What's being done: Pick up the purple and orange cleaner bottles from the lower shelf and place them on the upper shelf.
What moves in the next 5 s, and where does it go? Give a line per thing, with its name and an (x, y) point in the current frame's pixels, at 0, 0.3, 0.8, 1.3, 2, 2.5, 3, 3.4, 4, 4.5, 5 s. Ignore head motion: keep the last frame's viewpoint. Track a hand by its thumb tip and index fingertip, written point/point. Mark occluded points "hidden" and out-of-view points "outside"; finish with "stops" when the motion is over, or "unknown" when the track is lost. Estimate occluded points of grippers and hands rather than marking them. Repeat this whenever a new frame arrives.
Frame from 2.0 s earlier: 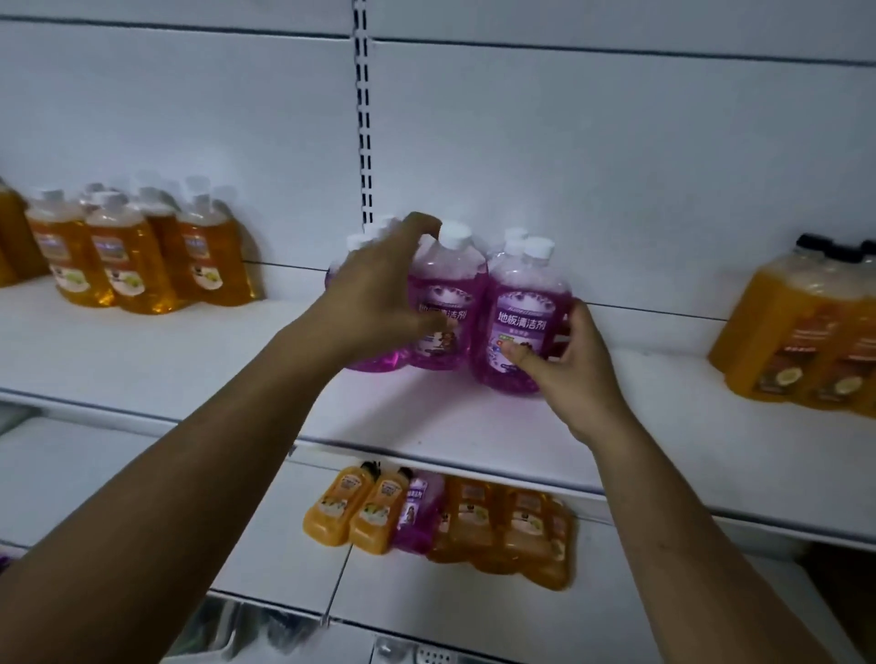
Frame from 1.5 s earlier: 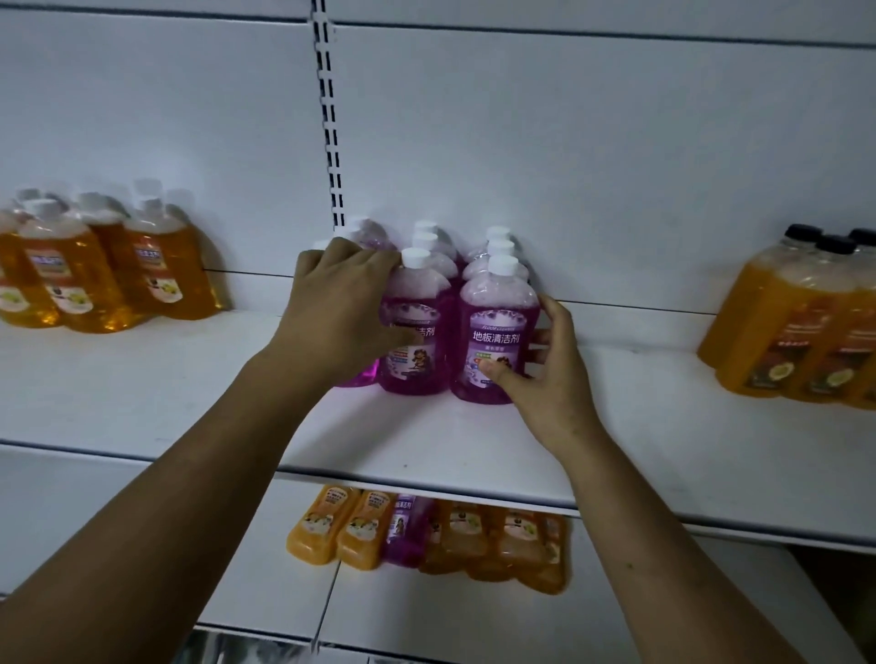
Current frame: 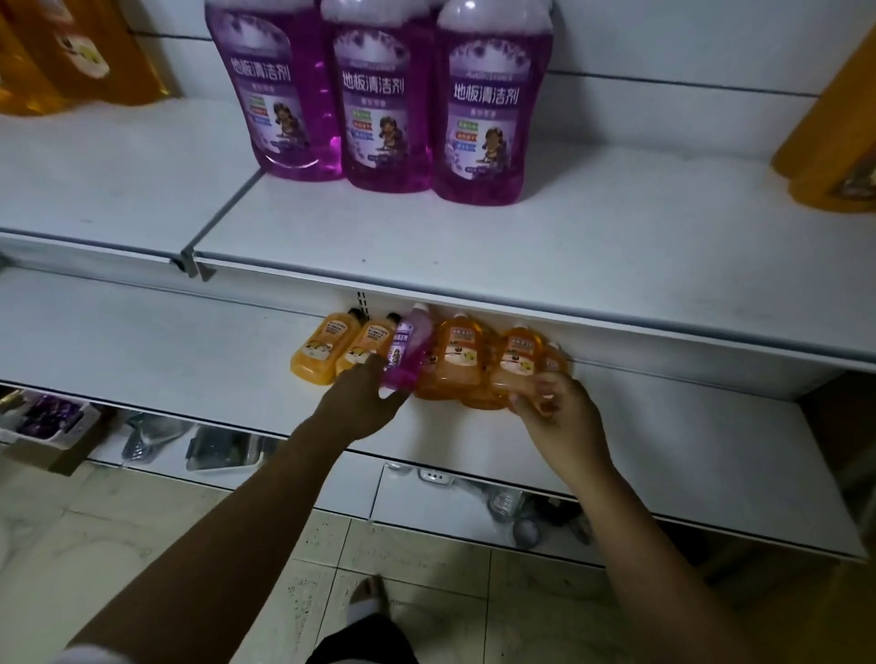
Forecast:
purple cleaner bottle: (407, 350) (412, 339) (411, 340) (385, 357) outside outside outside outside outside outside outside
orange cleaner bottle with white cap: (517, 363) (517, 363) (511, 371) (491, 399) (187, 483) outside outside outside (29, 29) (46, 29) (40, 24)
left hand: (411, 392)/(395, 365) (421, 362)/(407, 348) (426, 365)/(406, 357) (400, 364)/(403, 357) outside outside outside outside outside outside outside
right hand: (509, 397)/(525, 382) (505, 373)/(526, 372) (513, 374)/(525, 377) (492, 439)/(488, 406) (193, 529)/(222, 440) outside outside outside (18, 66)/(61, 17) (28, 67)/(80, 14) outside

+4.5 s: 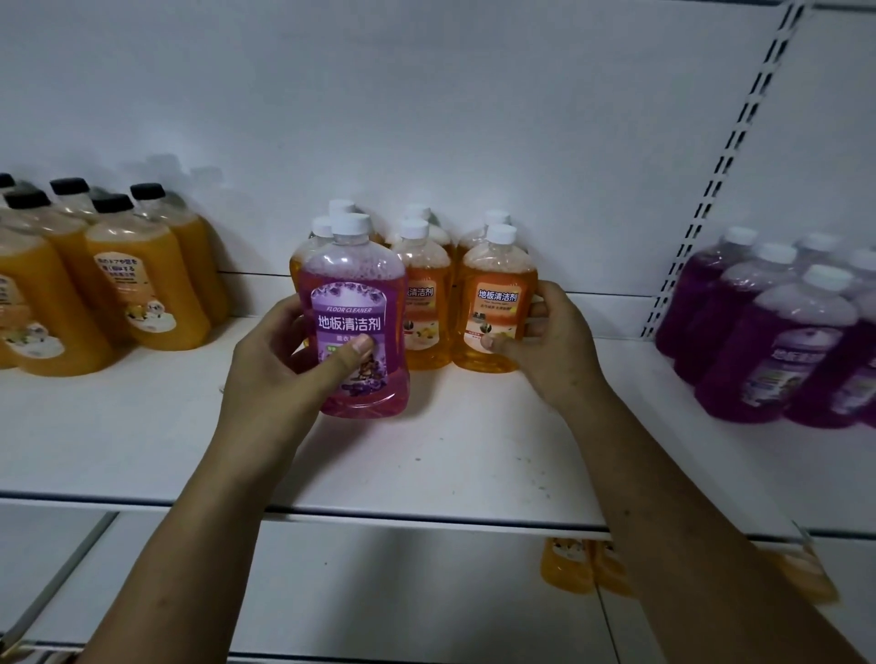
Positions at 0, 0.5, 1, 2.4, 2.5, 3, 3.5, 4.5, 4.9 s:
purple cleaner bottle: (353, 322) (390, 337) (539, 372) (859, 396) (862, 397) (847, 388) (822, 380) (805, 431) (805, 431)
orange cleaner bottle with black cap: (613, 568) (613, 568) (613, 568) (613, 568) (613, 568) (613, 568) (613, 568) (613, 568) (618, 551)
left hand: (365, 342)/(336, 288) (400, 363)/(376, 302) (548, 412)/(528, 342) outside/(819, 350) (873, 406)/(824, 347) outside/(805, 325) (853, 426)/(792, 327) (599, 567)/(549, 544) (581, 551)/(555, 555)
right hand: (480, 334)/(516, 287) (535, 335)/(568, 292) (749, 474)/(771, 427) outside outside outside outside (655, 585)/(664, 571) (605, 558)/(616, 555)

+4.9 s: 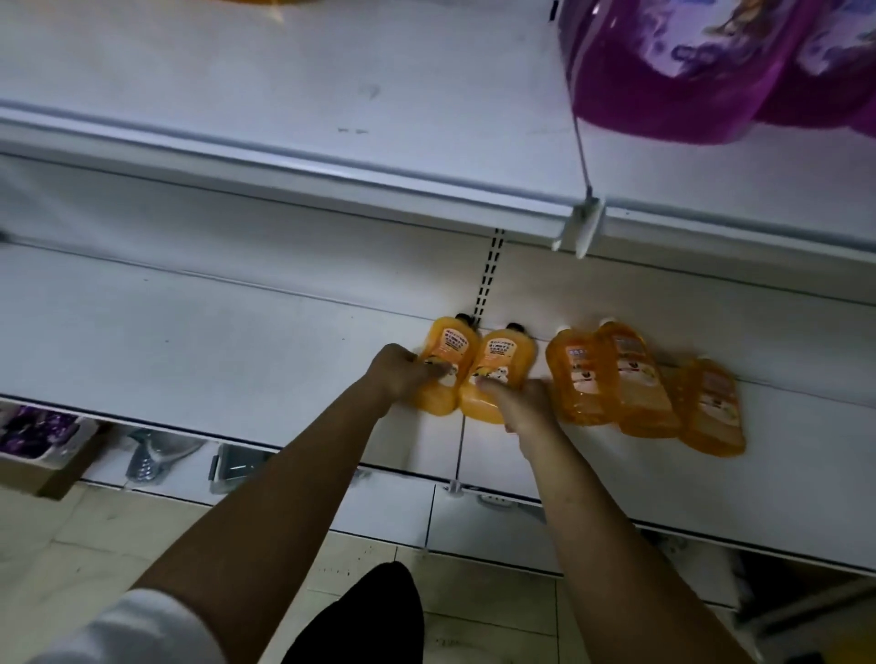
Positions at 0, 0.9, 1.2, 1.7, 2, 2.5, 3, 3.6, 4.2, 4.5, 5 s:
orange cleaner bottle with black cap: (445, 363) outside hidden hidden hidden outside outside outside outside stops
orange cleaner bottle with black cap: (497, 372) outside hidden hidden hidden outside outside outside outside stops

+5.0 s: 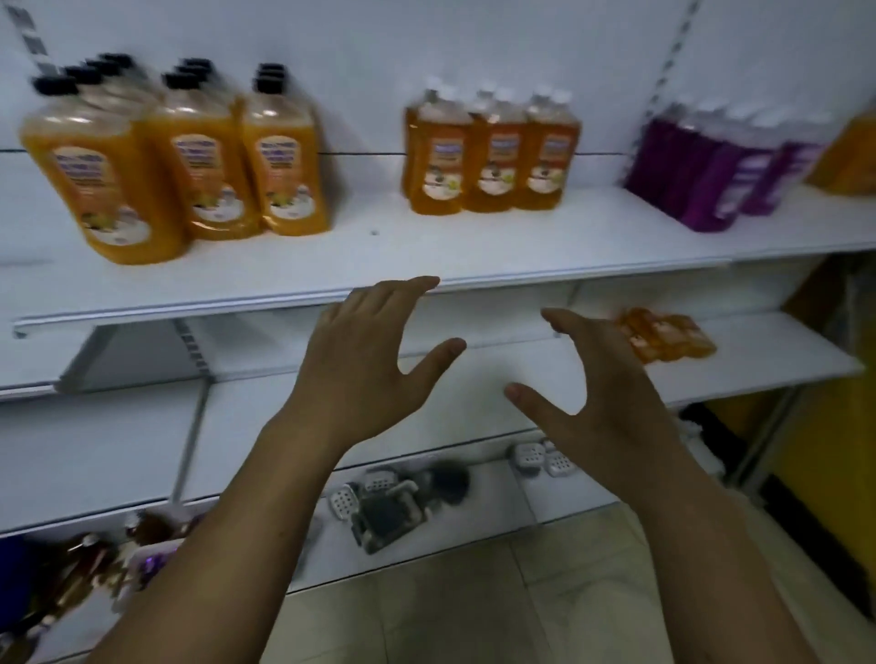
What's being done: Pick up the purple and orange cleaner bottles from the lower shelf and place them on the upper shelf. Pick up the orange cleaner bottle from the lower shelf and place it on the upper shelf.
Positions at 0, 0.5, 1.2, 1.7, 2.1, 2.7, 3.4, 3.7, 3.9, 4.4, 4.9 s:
orange cleaner bottle with white cap: (645, 344) (645, 344) (645, 344) (645, 344) (645, 344) (657, 352) (662, 406) (646, 402) (574, 385) (455, 212) (412, 195)
orange cleaner bottle with white cap: hidden (666, 338) (666, 338) (666, 338) (665, 333) (674, 341) (716, 365) (712, 349) (679, 322) (638, 173) (539, 161)
left hand: (460, 338)/(433, 278) (803, 405)/(762, 351) (784, 338)/(764, 313) (714, 352)/(684, 350) (663, 343)/(634, 352) (678, 351)/(667, 360) (730, 378)/(670, 390) (761, 365)/(660, 378) (699, 357)/(614, 359) (587, 194)/(528, 172) (495, 175)/(459, 143)
right hand: (512, 385)/(545, 307) (850, 448)/outside (832, 347)/(852, 317) (764, 337)/(753, 325) (703, 325)/(688, 322) (701, 328)/(690, 332) (775, 363)/(735, 356) (777, 358)/(734, 340) (739, 339)/(699, 318) (659, 196)/(636, 168) (533, 182)/(541, 148)

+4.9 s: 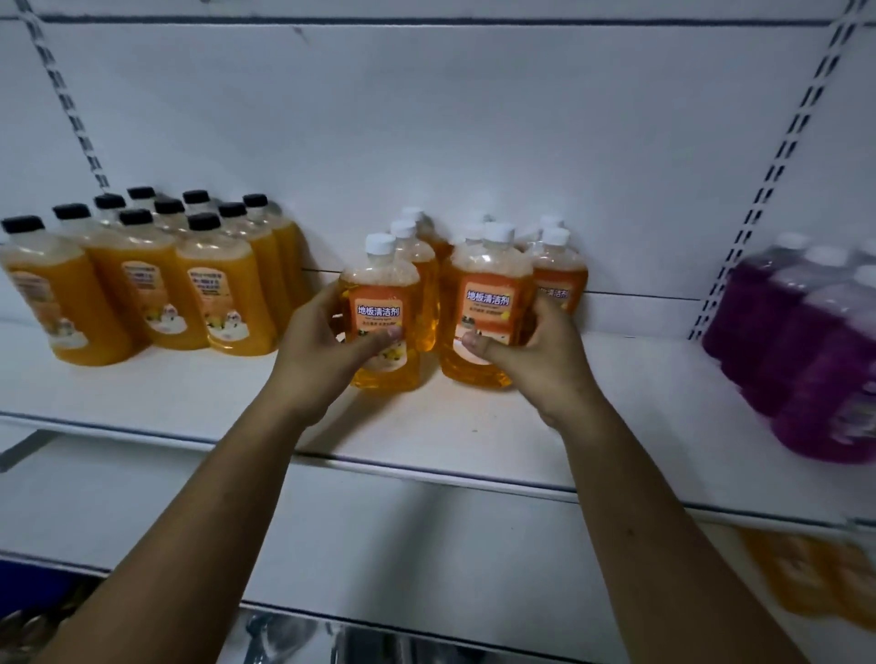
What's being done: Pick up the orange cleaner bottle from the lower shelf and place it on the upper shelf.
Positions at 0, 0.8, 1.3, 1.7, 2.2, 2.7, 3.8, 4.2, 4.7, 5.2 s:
orange cleaner bottle with white cap: (382, 316) (390, 308) (400, 267) stops
orange cleaner bottle with white cap: (790, 568) (790, 568) (790, 568) (790, 568) (790, 568) (790, 568) (795, 570) (844, 601) outside outside
orange cleaner bottle with white cap: (851, 582) (851, 582) (851, 582) (851, 582) (851, 582) (851, 582) (856, 581) outside outside outside
left hand: (398, 327)/(375, 283) (406, 317)/(384, 273) (398, 336)/(338, 267) (523, 491)/(518, 423) outside outside (822, 583)/(747, 546) (867, 616)/(837, 611) outside outside
right hand: (462, 337)/(494, 293) (451, 339)/(501, 290) (455, 343)/(522, 285) (581, 492)/(626, 443) outside outside (863, 598)/outside outside outside outside

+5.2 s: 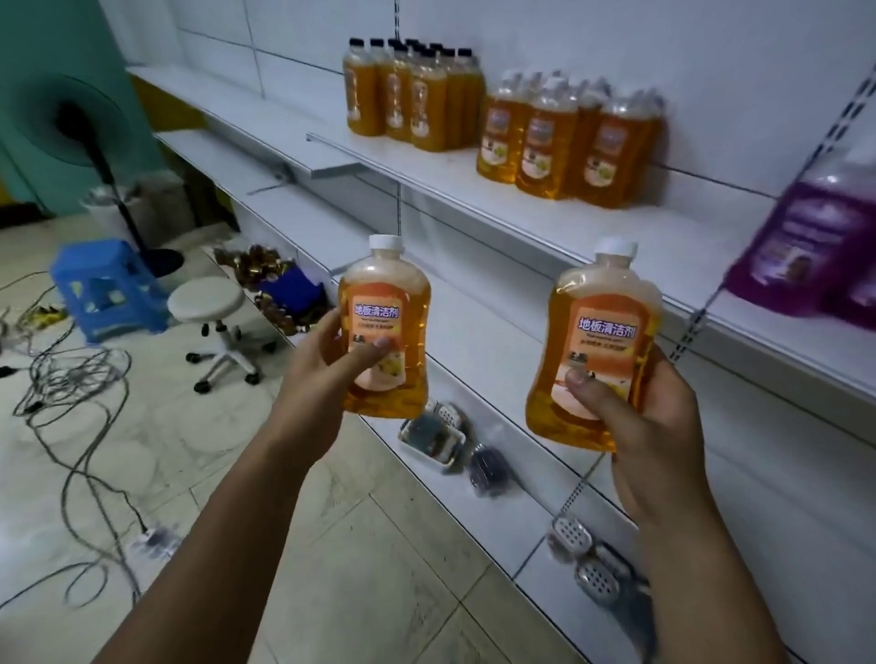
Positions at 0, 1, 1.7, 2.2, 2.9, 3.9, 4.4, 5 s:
orange cleaner bottle with white cap: (383, 330) (435, 115) (484, 135) (486, 138) stops
orange cleaner bottle with white cap: (597, 349) (570, 146) (585, 145) stops
left hand: (386, 343)/(376, 312) (435, 110)/(437, 90) (479, 128)/(484, 111) (476, 128)/(487, 115) (471, 102)/(478, 97) (507, 59)/(533, 86) (494, 58)/(524, 87) (490, 151)/(501, 99)
right hand: (561, 375)/(591, 344) (552, 154)/(582, 147) (574, 146)/(617, 139) (582, 152)/(617, 143) (588, 140)/(636, 143) (658, 86)/(629, 115) (608, 90)/(615, 129) (556, 146)/(629, 121)

